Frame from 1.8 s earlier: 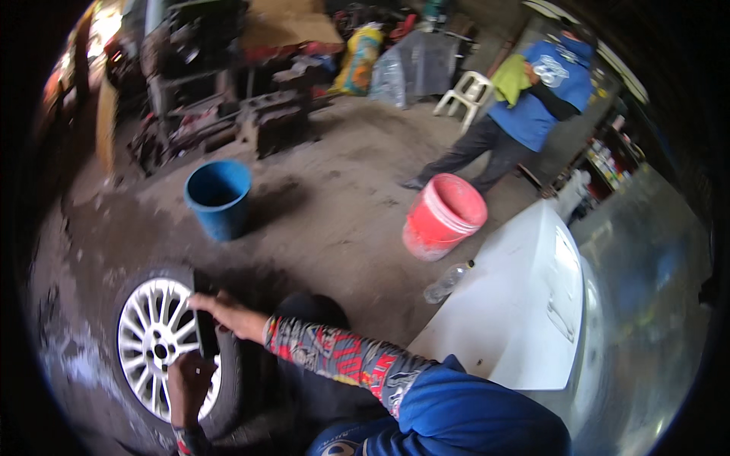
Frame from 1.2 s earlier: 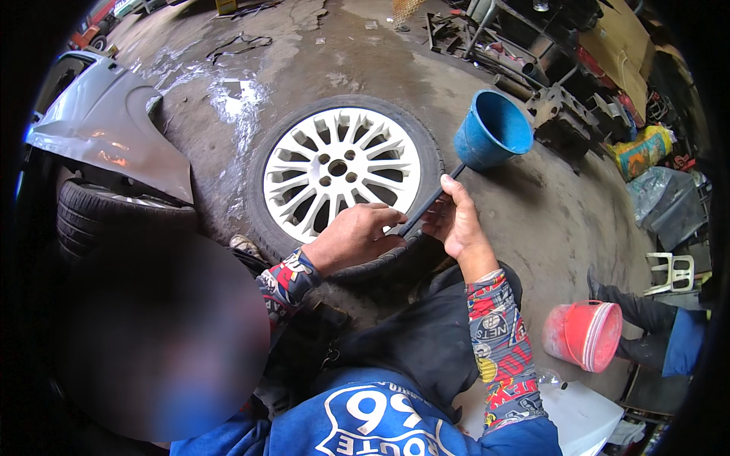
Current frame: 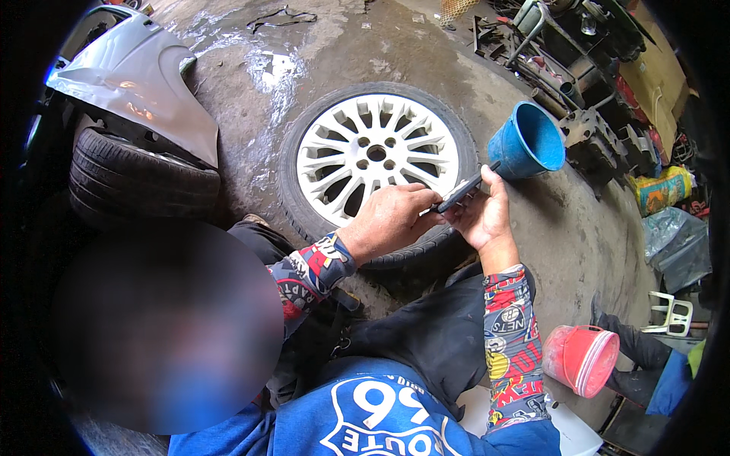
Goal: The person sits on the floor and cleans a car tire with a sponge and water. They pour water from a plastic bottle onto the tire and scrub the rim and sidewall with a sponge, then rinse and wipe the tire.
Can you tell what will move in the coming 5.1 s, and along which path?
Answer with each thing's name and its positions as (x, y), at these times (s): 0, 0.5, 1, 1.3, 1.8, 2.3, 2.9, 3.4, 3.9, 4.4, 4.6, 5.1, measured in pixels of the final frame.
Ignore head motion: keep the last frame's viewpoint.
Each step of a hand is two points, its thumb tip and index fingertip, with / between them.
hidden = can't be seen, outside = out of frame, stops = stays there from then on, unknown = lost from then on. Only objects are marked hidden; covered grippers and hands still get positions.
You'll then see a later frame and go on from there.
black smartphone: (465, 189) (484, 185) (420, 132) (129, 88) (63, 167) (71, 160) (65, 168) stops
black and yellow sponge: (346, 300) (346, 300) (346, 300) (346, 300) (346, 300) (346, 300) (346, 300) (346, 300) (346, 300) (343, 300) (343, 304) (389, 308)
left hand: (440, 221)/(439, 203) (452, 213)/(449, 200) (401, 136)/(407, 151) (139, 131)/(157, 123) (67, 176)/(73, 172) (76, 170)/(89, 162) (180, 140)/(193, 142) (296, 219)/(302, 205) (312, 247)/(309, 239) (331, 298)/(320, 295) (332, 301)/(321, 297) (375, 297)/(371, 290)
right hand: (490, 167)/(456, 178) (516, 171)/(488, 179) (540, 178)/(485, 148) (538, 167)/(491, 151) (546, 199)/(516, 201) (540, 200)/(511, 200) (528, 195)/(497, 190) (514, 225)/(513, 212) (489, 226)/(522, 201) (486, 243)/(507, 219) (481, 254)/(499, 229) (433, 254)/(443, 217)

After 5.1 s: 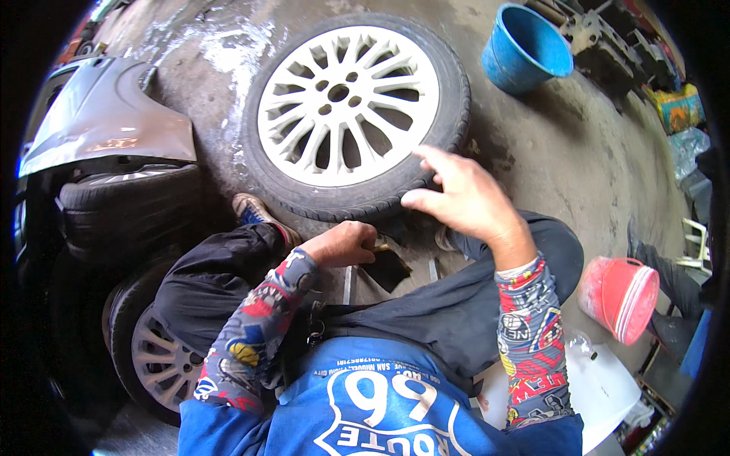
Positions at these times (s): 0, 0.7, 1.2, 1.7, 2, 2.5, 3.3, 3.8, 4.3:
black and yellow sponge: (386, 266) (351, 155) (329, 93) (251, 141) (225, 153) (219, 123) (169, 128) (144, 107) (132, 115)
clear plastic bottle: (579, 345) (579, 345) (579, 345) (579, 345) (566, 346) (592, 333) (234, 51) (253, 12) (233, 11)
left hand: (367, 255)/(363, 247) (340, 150)/(346, 145) (314, 101)/(318, 80) (260, 134)/(260, 154) (229, 149)/(244, 158) (239, 122)/(248, 124) (150, 107)/(195, 81) (175, 72)/(161, 53) (155, 76)/(144, 65)
right hand: (409, 200)/(419, 149) (356, 146)/(367, 141) (607, 270)/(623, 269) (584, 338)/(596, 352) (577, 329)/(587, 337) (617, 288)/(621, 289) outside/(354, 14) (315, 51)/(302, 54) (321, 84)/(318, 87)

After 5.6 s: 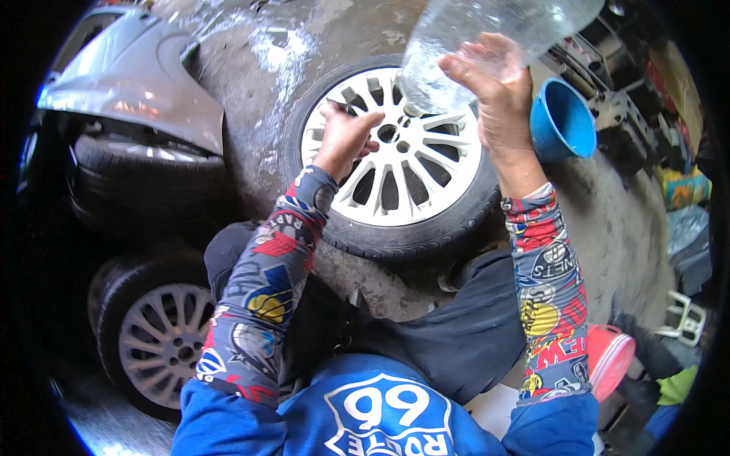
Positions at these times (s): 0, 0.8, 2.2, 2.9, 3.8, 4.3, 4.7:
black and yellow sponge: (344, 114) (460, 114) (460, 149) (383, 124) (368, 214) (364, 209) (363, 208)
clear plastic bottle: (490, 34) (566, 84) (513, 94) (468, 61) (552, 59) (504, 55) (564, 69)
left hand: (380, 112)/(362, 118) (462, 123)/(465, 109) (465, 151)/(460, 144) (387, 123)/(384, 123) (363, 202)/(360, 201) (358, 196)/(359, 198) (359, 195)/(360, 195)
right hand: (449, 68)/(478, 40) (576, 86)/(587, 64) (533, 94)/(555, 81) (495, 71)/(514, 43) (553, 52)/(569, 35) (511, 62)/(530, 37) (546, 75)/(562, 58)

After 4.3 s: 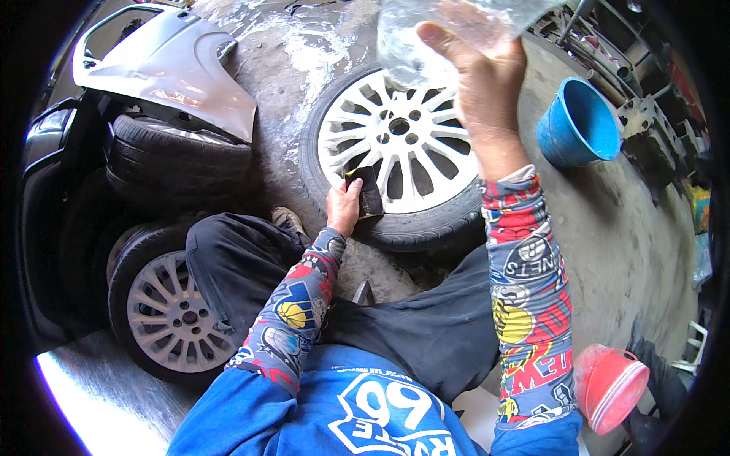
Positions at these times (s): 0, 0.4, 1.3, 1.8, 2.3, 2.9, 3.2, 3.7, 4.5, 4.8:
black and yellow sponge: (365, 192) (364, 190) (387, 88) (364, 81) (350, 105) (359, 186) (385, 191) (316, 134) (285, 75) (299, 77)
clear plastic bottle: (456, 28) (525, 32) (440, 31) (432, 36) (404, 47) (361, 64) (425, 41) (548, 47) (547, 53) (485, 2)
left hand: (359, 179)/(362, 181) (360, 178)/(363, 179) (393, 74)/(392, 85) (373, 84)/(373, 83) (360, 108)/(354, 110) (365, 182)/(353, 184) (388, 191)/(376, 182) (339, 138)/(312, 111) (262, 66)/(297, 67) (277, 51)/(305, 69)
right hand: (433, 28)/(462, 2) (482, 35)/(513, 19) (436, 4)/outside (435, 3)/outside (394, 35)/(419, 7) (341, 97)/(374, 61) (404, 46)/(426, 25) (522, 40)/(545, 44) (539, 26)/(546, 48) (455, 12)/(478, 13)

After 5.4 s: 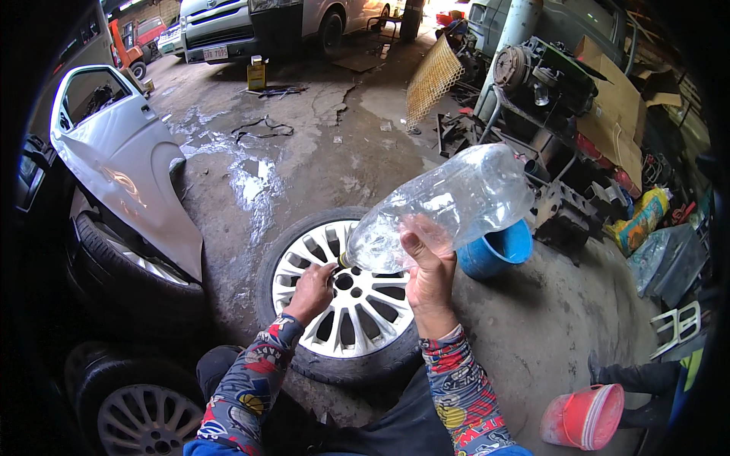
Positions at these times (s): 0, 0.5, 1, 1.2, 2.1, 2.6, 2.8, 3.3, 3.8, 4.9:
black and yellow sponge: (333, 271) (333, 278) (334, 258) (318, 252) (312, 298) (297, 295) (291, 294) (275, 290) (297, 291) (308, 265)
clear plastic bottle: (445, 209) (429, 201) (439, 187) (453, 179) (415, 204) (501, 221) (504, 220) (461, 209) (379, 195) (452, 225)
left hand: (330, 280)/(335, 267) (336, 251)/(348, 264) (333, 255)/(335, 242) (318, 247)/(320, 237) (302, 301)/(303, 276) (315, 302)/(320, 277) (311, 310)/(319, 295) (276, 287)/(285, 281) (301, 274)/(307, 269) (308, 257)/(311, 256)
right hand: (406, 234)/(417, 216) (382, 238)/(398, 216) (393, 218)/(414, 200) (415, 208)/(435, 193) (379, 229)/(398, 215) (482, 218)/(485, 214) (492, 216)/(486, 211) (428, 217)/(439, 215) (352, 257)/(378, 227) (450, 216)/(432, 216)

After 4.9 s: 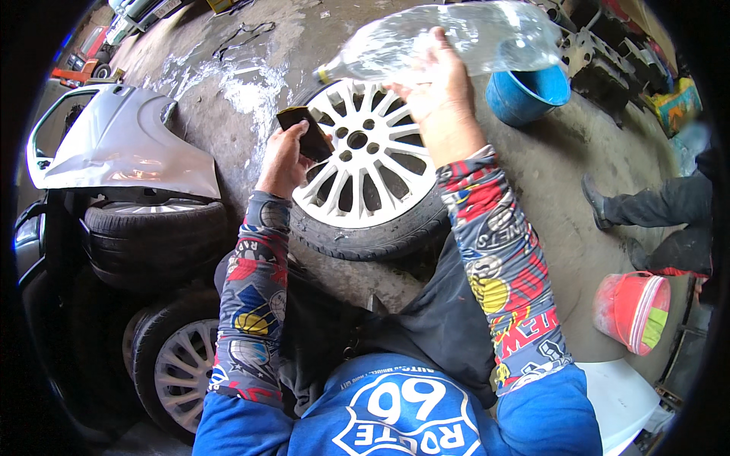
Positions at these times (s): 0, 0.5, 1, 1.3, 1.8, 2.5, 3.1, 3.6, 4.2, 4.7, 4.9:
black and yellow sponge: (306, 132) (269, 143) (279, 143) (273, 141) (290, 164) (284, 159) (290, 149) (354, 145) (349, 141) (367, 135) (367, 136)
clear plastic bottle: (447, 43) (492, 61) (548, 116) (557, 224) (530, 285) (542, 316) (546, 315) hidden hidden hidden hidden
left hand: (302, 123)/(307, 123) (263, 136)/(268, 132) (264, 110)/(283, 122) (250, 115)/(286, 115) (277, 126)/(290, 137) (282, 124)/(287, 137) (255, 125)/(295, 123) (342, 117)/(345, 122) (306, 120)/(289, 129) (362, 159)/(337, 134) (359, 158)/(347, 148)
right hand: (436, 28)/(423, 41) (514, 51)/(483, 64) (564, 130)/(533, 127) (568, 231)/(545, 219) (534, 287)/(517, 277) (539, 304)/(519, 295) (530, 304)/(520, 298) (448, 129)/(460, 98) (376, 126)/(381, 121) (386, 132)/(387, 124) (388, 128)/(390, 119)

